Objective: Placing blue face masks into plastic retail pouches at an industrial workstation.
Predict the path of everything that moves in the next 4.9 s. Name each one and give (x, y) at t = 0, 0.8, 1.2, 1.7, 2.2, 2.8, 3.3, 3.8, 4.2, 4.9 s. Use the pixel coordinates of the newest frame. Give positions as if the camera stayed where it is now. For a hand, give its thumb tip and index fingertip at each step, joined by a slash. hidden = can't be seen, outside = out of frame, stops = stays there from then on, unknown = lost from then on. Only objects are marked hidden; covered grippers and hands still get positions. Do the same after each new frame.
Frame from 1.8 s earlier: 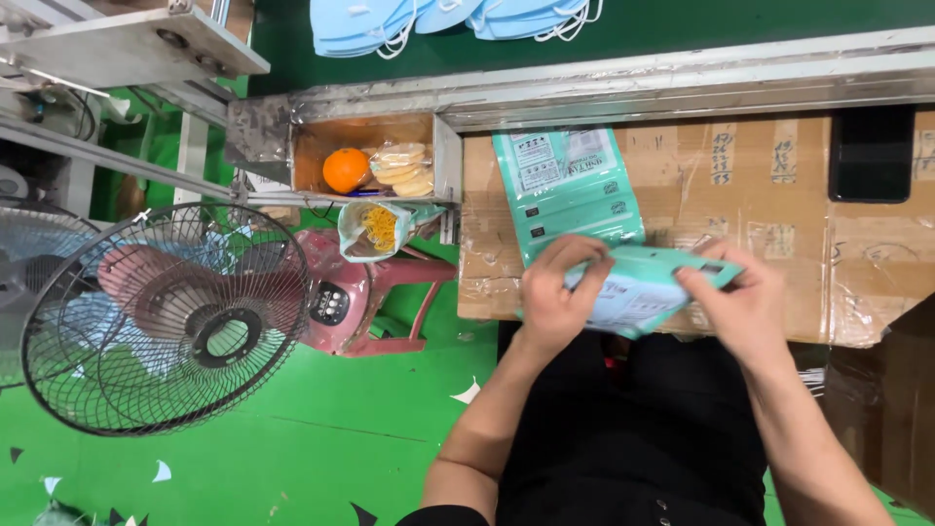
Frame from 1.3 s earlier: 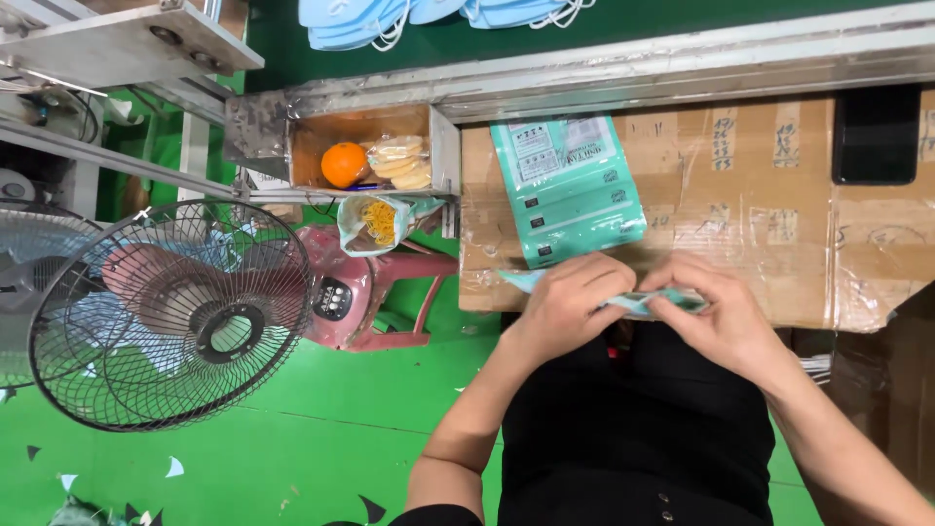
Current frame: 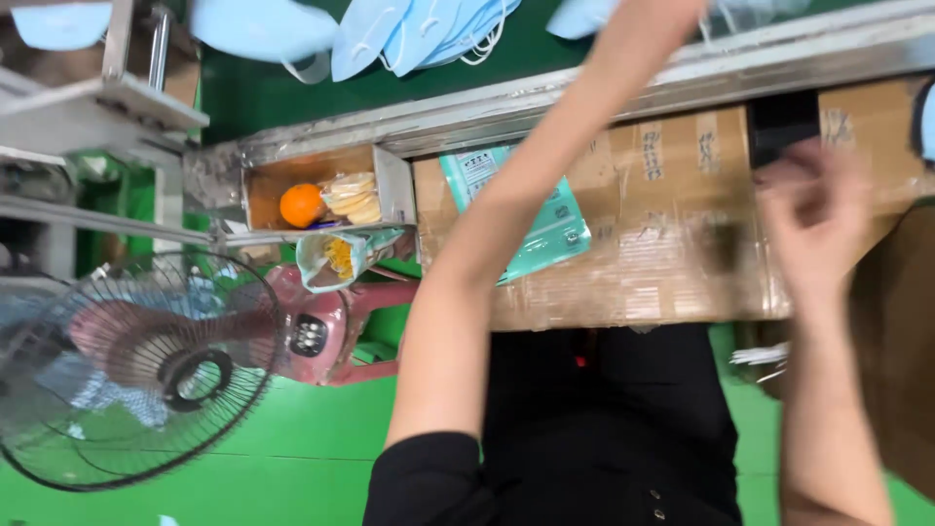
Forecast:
teal plastic mask pouch: (538, 222) (538, 222) (538, 222) (538, 222) (538, 222) (538, 222) (489, 198) (493, 175) (561, 176) (581, 185)
stack of blue face masks: hidden (676, 222) (684, 225) (689, 224) (676, 242) (667, 219) (643, 189) (565, 227) (600, 224) (612, 175)
right hand: (752, 189)/(792, 146) (667, 254)/(731, 177) (689, 247)/(727, 200) (672, 261)/(769, 181) (662, 256)/(735, 189) (686, 244)/(695, 211) (672, 196)/(680, 170) (578, 213)/(581, 203) (619, 213)/(628, 209) (624, 234)/(618, 226)

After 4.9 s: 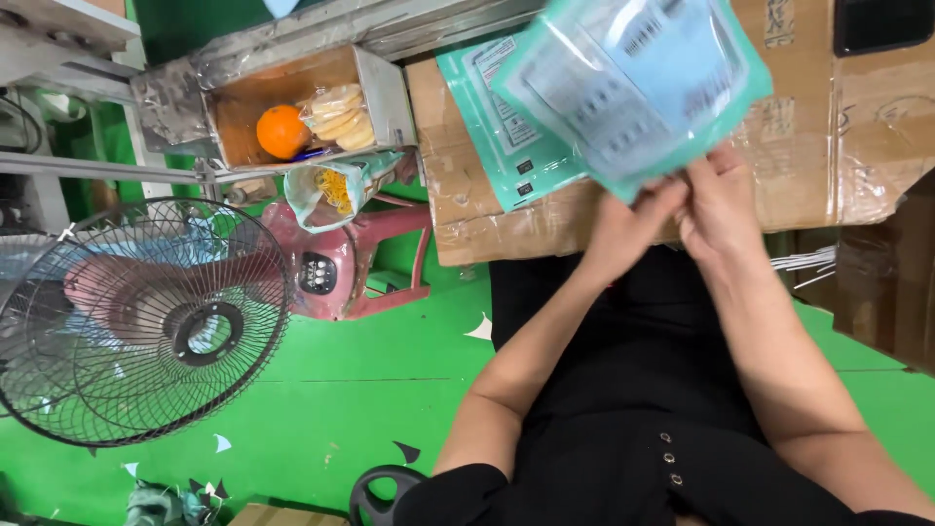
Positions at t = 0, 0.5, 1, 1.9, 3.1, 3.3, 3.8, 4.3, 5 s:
teal plastic mask pouch: (636, 85) (672, 180) (651, 167) (670, 195) outside hidden hidden hidden hidden
teal plastic mask pouch: (500, 129) (500, 129) (500, 129) (500, 129) (500, 129) (500, 129) (500, 129) (500, 129) (518, 101)
stack of blue face masks: (672, 66) (658, 124) (642, 193) (664, 209) hidden hidden hidden hidden hidden
stack of blue face masks: hidden hidden hidden hidden outside outside (806, 120) (725, 144) (782, 97)
left hand: (674, 199)/(673, 189) (661, 191)/(669, 158) (565, 177)/(566, 162) (610, 183)/(610, 171) outside outside (714, 167)/(687, 34) (714, 188)/(682, 74) (569, 144)/(576, 122)
right hand: (682, 144)/(673, 134) (686, 189)/(700, 163) (754, 124)/(781, 84) (707, 152)/(712, 143) outside outside (775, 140)/(816, 84) (701, 168)/(783, 74) (794, 113)/(815, 80)

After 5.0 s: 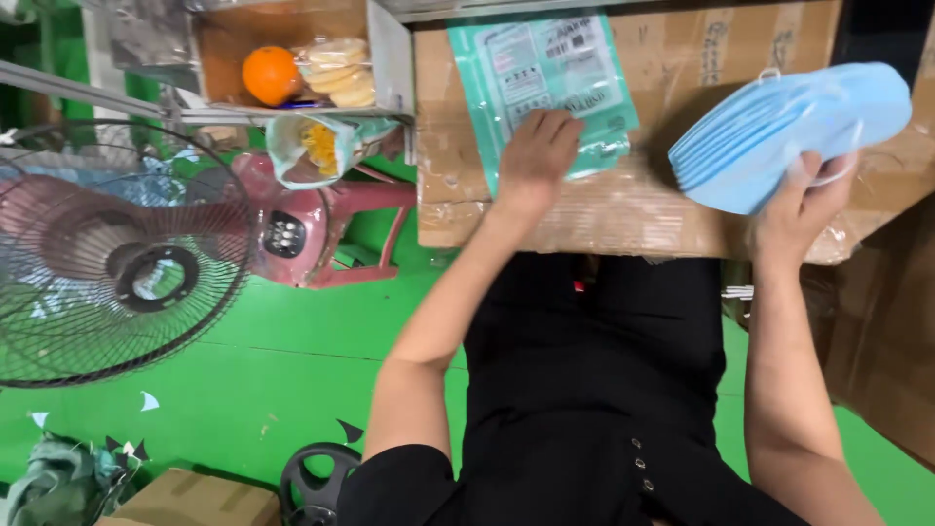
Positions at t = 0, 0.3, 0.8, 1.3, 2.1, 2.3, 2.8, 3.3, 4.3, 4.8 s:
teal plastic mask pouch: (542, 91) (521, 74) (510, 80) (597, 69) (622, 99) (656, 163) (681, 194) (680, 202) (589, 190) outside
stack of blue face masks: (786, 134) (610, 134) (615, 134) (654, 133) (626, 104) (626, 130) (625, 206) (621, 208) (559, 208) outside
left hand: (576, 146)/(588, 124) (570, 127)/(575, 106) (572, 118)/(575, 106) (599, 165)/(573, 140) (668, 250)/(673, 233) (634, 191)/(636, 140) (552, 146)/(555, 141) (571, 158)/(572, 151) (480, 158)/(483, 155) (475, 128)/(448, 94)
right hand: (795, 153)/(819, 124) (652, 120)/(651, 102) (636, 118)/(640, 97) (671, 119)/(688, 107) (664, 155)/(669, 148) (663, 181)/(689, 162) (722, 129)/(726, 117) (671, 156)/(674, 151) (692, 179)/(697, 159) (835, 1)/outside

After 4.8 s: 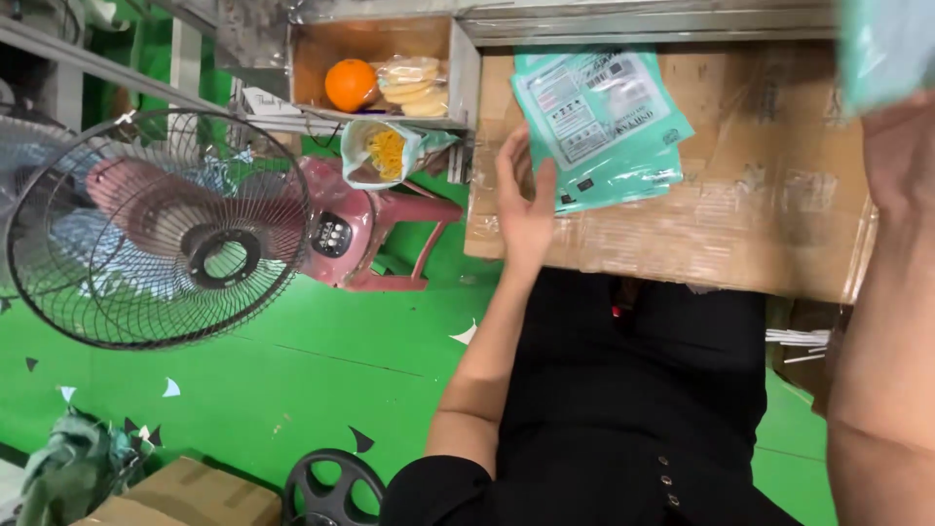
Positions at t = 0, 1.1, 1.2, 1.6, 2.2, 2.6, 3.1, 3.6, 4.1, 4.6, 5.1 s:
teal plastic mask pouch: (599, 114) (599, 114) (599, 114) (599, 114) (599, 114) (599, 114) (599, 114) (599, 114) (574, 122) (582, 114) (685, 77)
stack of blue face masks: hidden hidden outside (779, 155) (799, 164) (789, 150) (798, 153) (789, 163) (785, 144) (635, 176) (699, 156)
right hand: (898, 76)/(877, 64) (743, 153)/(747, 127) (779, 149)/(848, 91) (730, 218)/(806, 131) (746, 208)/(841, 128) (752, 216)/(883, 113) (743, 203)/(873, 116) (740, 208)/(830, 131) (803, 171)/(834, 141) (653, 165)/(662, 152) (706, 151)/(725, 133)

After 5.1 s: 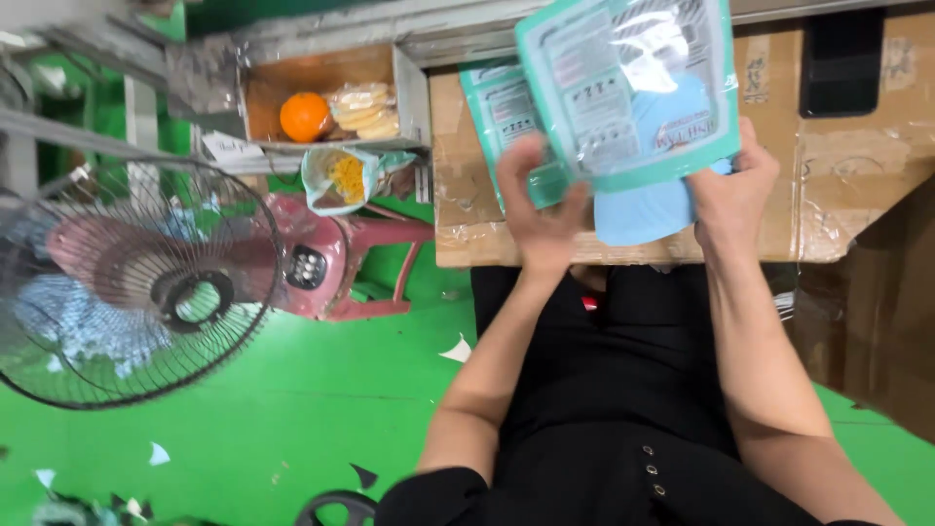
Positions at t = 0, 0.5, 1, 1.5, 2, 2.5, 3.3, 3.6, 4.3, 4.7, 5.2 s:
teal plastic mask pouch: (631, 88) (534, 85) (588, 43) (585, 79) (678, 177) (716, 148) (723, 137) (705, 137) outside outside hidden
teal plastic mask pouch: (504, 117) (504, 117) (504, 117) (504, 117) (504, 117) (504, 117) (504, 117) (504, 117) (504, 117) (551, 102) (519, 95)
pile of empty teal pouches: (507, 124) (507, 124) (507, 124) (507, 124) (507, 124) (507, 124) (507, 124) (507, 124) (507, 124) (551, 110) (524, 99)
stack of blue face masks: (654, 164) (608, 124) (588, 56) (582, 101) (673, 193) (713, 164) hidden hidden outside outside hidden
left hand: (587, 179)/(553, 154) (556, 149)/(536, 129) (569, 153)/(565, 129) (484, 114)/(488, 96) (541, 139)/(537, 124) (596, 127)/(601, 124) (636, 176)/(639, 165) (635, 180)/(637, 167) (588, 143)/(591, 119) (522, 155)/(491, 137) (525, 150)/(470, 122)
right hand: (661, 153)/(676, 135) (618, 165)/(611, 144) (626, 108)/(641, 90) (664, 65)/(696, 23) (709, 91)/(718, 78) (674, 108)/(672, 108) (660, 182)/(670, 167) (661, 184)/(670, 169) outside (632, 126)/(650, 83) (589, 153)/(605, 101)

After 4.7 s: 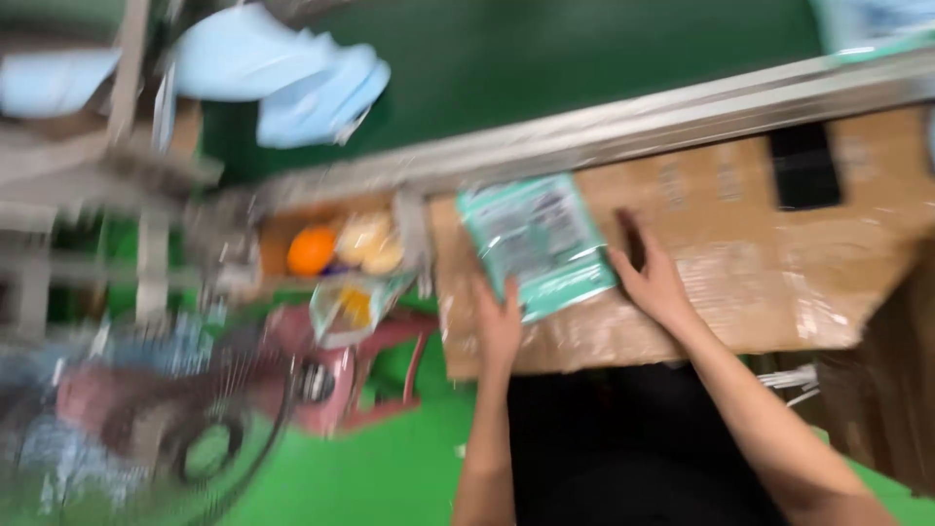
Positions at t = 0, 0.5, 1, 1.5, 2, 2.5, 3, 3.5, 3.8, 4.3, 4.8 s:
teal plastic mask pouch: (536, 244) (504, 243) (501, 261) (508, 262) (508, 262) (508, 262) (508, 262) (507, 268) (491, 266) (544, 256) (536, 251)
pile of empty teal pouches: (536, 247) (505, 245) (504, 262) stops
stack of blue face masks: (321, 98) (362, 81) (402, 65) (444, 47) (675, 257) (685, 285) (697, 296) (690, 261) (577, 295) (610, 285) (594, 262)
left hand: (513, 282)/(482, 265) (516, 282)/(462, 259) (497, 282)/(462, 253) (467, 79)/(441, 12) (677, 268)/(717, 250) (676, 320)/(633, 229) (673, 315)/(650, 249) (527, 303)/(534, 286) (546, 294)/(543, 283) (563, 313)/(538, 302) (572, 298)/(569, 284)
right hand: (613, 254)/(623, 215) (576, 278)/(585, 232) (585, 280)/(589, 239) (599, 262)/(600, 226) (687, 257)/(714, 207) (673, 315)/(741, 234) (701, 315)/(728, 260) (716, 262)/(730, 235) (593, 280)/(602, 258) (624, 274)/(633, 266) (613, 309)/(601, 295)

